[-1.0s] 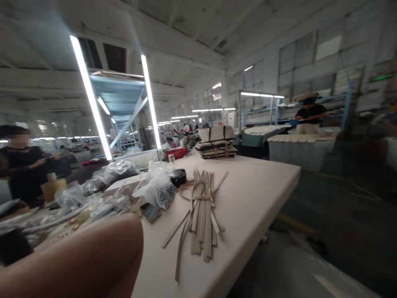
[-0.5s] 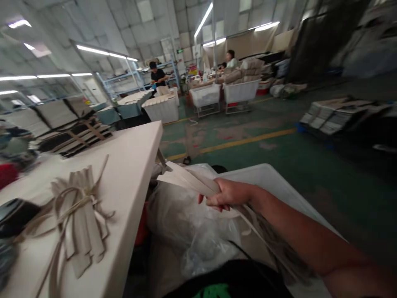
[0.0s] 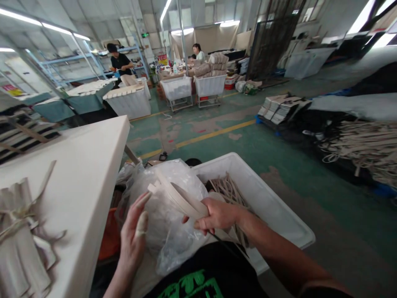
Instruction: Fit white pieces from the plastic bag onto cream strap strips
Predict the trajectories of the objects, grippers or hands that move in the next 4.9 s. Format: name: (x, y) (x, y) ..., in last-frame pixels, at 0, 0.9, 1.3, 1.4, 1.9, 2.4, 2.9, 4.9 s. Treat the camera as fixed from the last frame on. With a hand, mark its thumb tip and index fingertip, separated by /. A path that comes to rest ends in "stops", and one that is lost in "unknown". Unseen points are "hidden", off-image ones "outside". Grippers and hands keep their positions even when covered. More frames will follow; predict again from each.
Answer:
bunch of cream strap strips: (192, 207) (203, 200) (221, 207) (213, 218) (191, 234) (181, 226) (185, 227) (207, 213)
left hand: (155, 212)/(154, 199) (151, 209)/(153, 208) (160, 199)/(161, 199) (158, 204)/(159, 205) (164, 218)/(177, 216) (184, 221)/(189, 221) (176, 231)/(177, 236) unknown
right hand: (195, 229)/(183, 225) (216, 210)/(215, 208) (225, 222)/(227, 228) (216, 232)/(221, 242) (198, 250)/(197, 255) (178, 260)/(181, 259) (178, 241)/(181, 249) (201, 222)/(201, 232)

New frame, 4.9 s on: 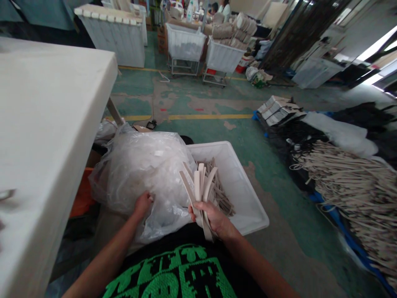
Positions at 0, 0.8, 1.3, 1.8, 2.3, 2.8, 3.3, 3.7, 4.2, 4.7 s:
bunch of cream strap strips: (201, 197) (175, 179) (169, 190) (185, 188) (187, 192) (177, 191) (171, 171) (172, 164) (189, 183) (179, 208)
small white piece: hidden (140, 198) (134, 189) (128, 182) (161, 199) (157, 208) (156, 198) (159, 202) (121, 184) (124, 182)
right hand: (194, 204)/(190, 212) (162, 199)/(155, 193) (160, 205)/(157, 200) (174, 200)/(169, 197) (175, 207)/(174, 210) (171, 203)/(165, 204) (159, 184)/(157, 181) (158, 174)/(158, 172) (173, 190)/(170, 190) (168, 222)/(170, 224)

